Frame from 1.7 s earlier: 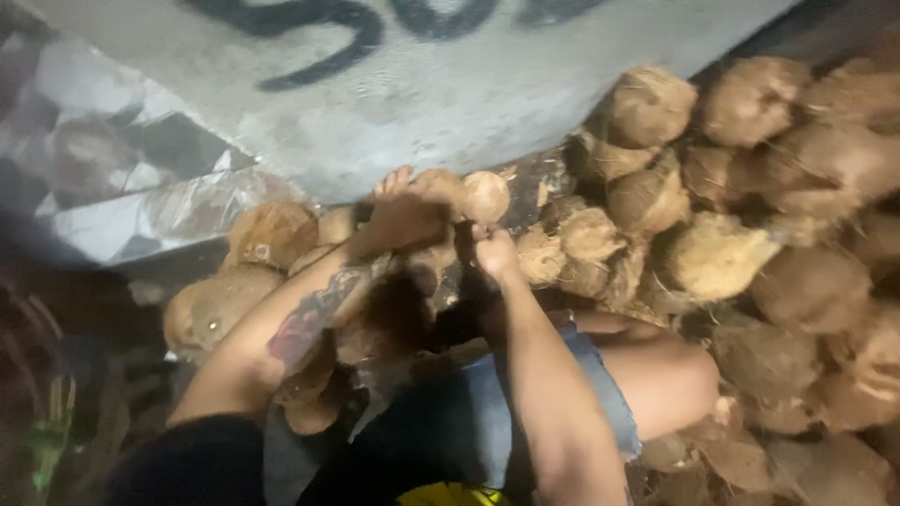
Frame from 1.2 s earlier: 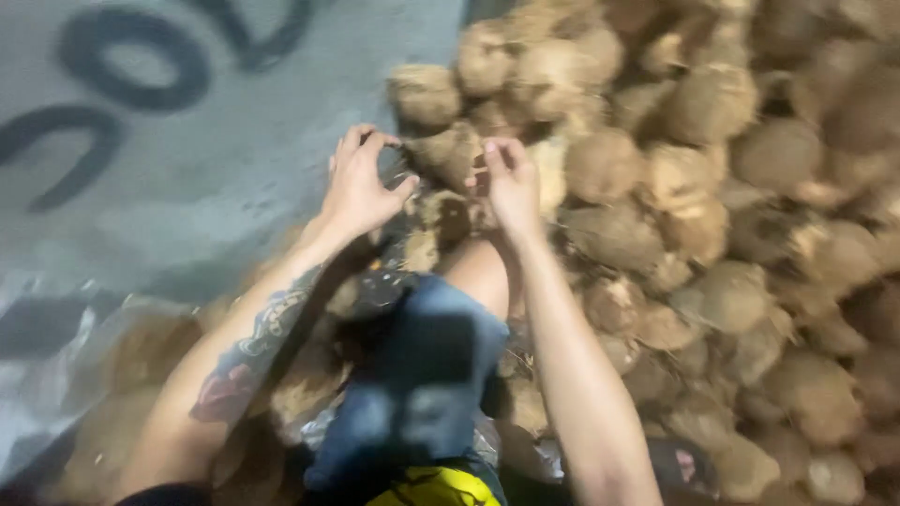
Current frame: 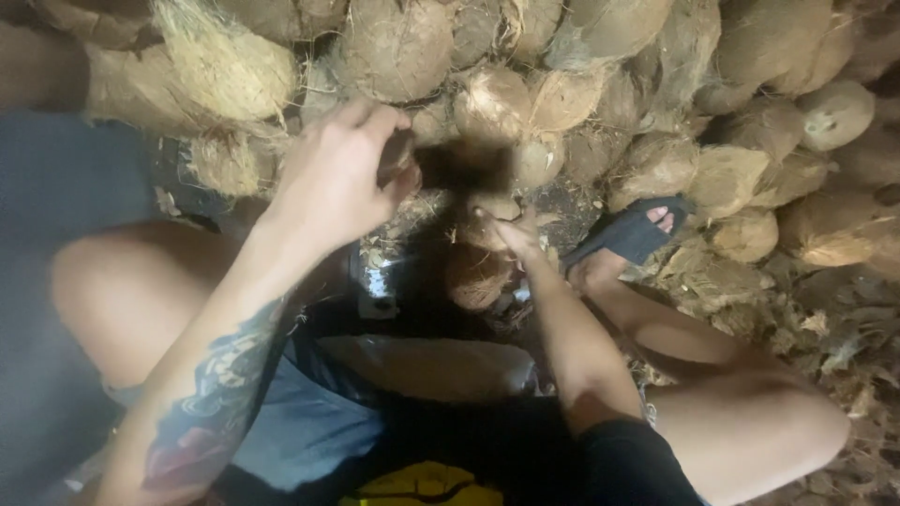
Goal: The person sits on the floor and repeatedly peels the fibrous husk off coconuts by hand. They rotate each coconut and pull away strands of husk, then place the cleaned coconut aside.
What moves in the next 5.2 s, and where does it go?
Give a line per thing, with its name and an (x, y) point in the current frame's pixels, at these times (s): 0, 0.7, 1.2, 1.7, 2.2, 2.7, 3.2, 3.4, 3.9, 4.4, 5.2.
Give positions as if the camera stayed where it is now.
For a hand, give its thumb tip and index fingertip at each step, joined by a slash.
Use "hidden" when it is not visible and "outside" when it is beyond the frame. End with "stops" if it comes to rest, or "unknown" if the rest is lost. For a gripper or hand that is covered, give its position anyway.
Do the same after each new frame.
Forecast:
round brown coconut: (485, 218) (518, 167) (504, 159) (497, 160) (485, 145) (473, 211) (488, 240) (504, 204) (499, 213) (495, 231) (492, 223)
left hand: (402, 168)/(405, 133) (462, 204)/(452, 144) (470, 135)/(465, 74) (423, 146)/(474, 87) (473, 149)/(441, 73) (450, 207)/(466, 104) (457, 238)/(507, 129) (468, 180)/(477, 116) (463, 173)/(479, 135) (510, 189)/(502, 175) (497, 177)/(506, 152)
right hand: (520, 206)/(496, 206) (508, 189)/(544, 163) (508, 218)/(578, 133) (617, 134)/(560, 60) (531, 143)/(569, 87) (531, 154)/(550, 150) (612, 108)/(603, 128) (652, 117)/(633, 131) (571, 262)/(568, 121) (569, 140)/(585, 153) (503, 303)/(542, 108)

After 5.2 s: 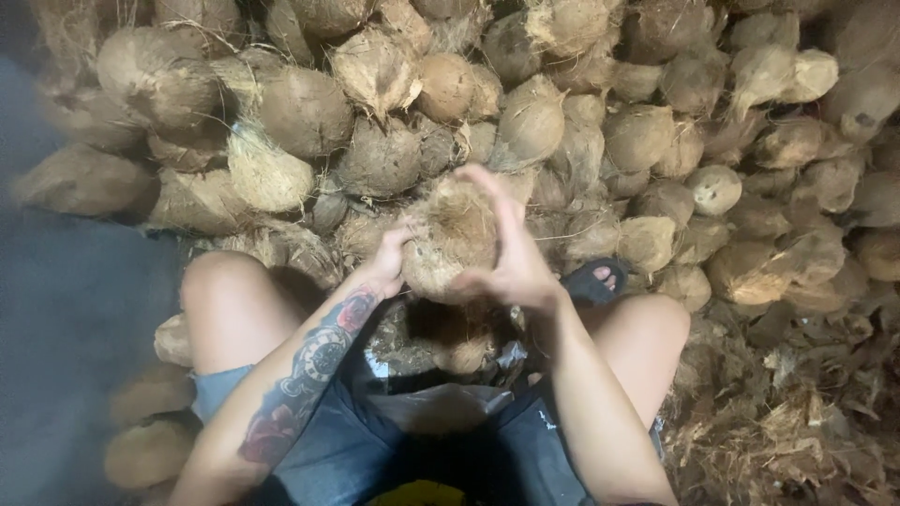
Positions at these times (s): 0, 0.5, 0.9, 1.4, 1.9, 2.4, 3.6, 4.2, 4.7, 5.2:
round brown coconut: (447, 246) (463, 258) (465, 264) (467, 260) (470, 256) (454, 254) (447, 239) (442, 238) (453, 249) (436, 228)
bunch of coconut husk fibers: hidden (582, 189) (577, 175) (554, 180) (578, 188) (539, 199) (523, 220) (563, 202) (578, 215) (694, 196)
left hand: (448, 217)/(456, 209) (430, 219)/(460, 218) (461, 244)/(469, 204) (454, 239)/(460, 203) (437, 236)/(461, 184) (421, 255)/(458, 187) (434, 198)/(447, 202) (409, 191)/(446, 193) (424, 210)/(456, 198) (385, 197)/(442, 188)
right hand: (455, 283)/(466, 167) (580, 173)/(557, 218) (550, 188)/(543, 204) (529, 202)/(503, 227) (579, 180)/(565, 180) (542, 194)/(517, 211) (486, 205)/(483, 214) (581, 177)/(542, 176) (566, 186)/(555, 195) (723, 168)/(695, 183)

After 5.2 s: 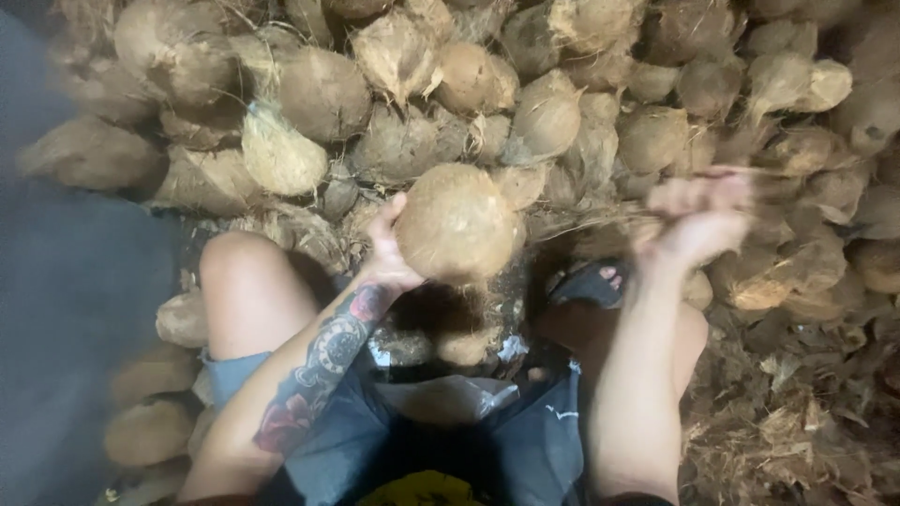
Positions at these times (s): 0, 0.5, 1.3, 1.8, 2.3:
bunch of coconut husk fibers: (710, 201) (612, 209) (585, 203) (544, 218) (518, 236)
left hand: (406, 191)/(462, 184) (425, 182)/(435, 173) (428, 187)/(410, 174) (445, 192)/(415, 176) (446, 191)/(409, 175)
right hand: (741, 175)/(712, 188) (584, 178)/(596, 172) (532, 184)/(549, 175) (484, 203)/(496, 197) (439, 237)/(453, 236)

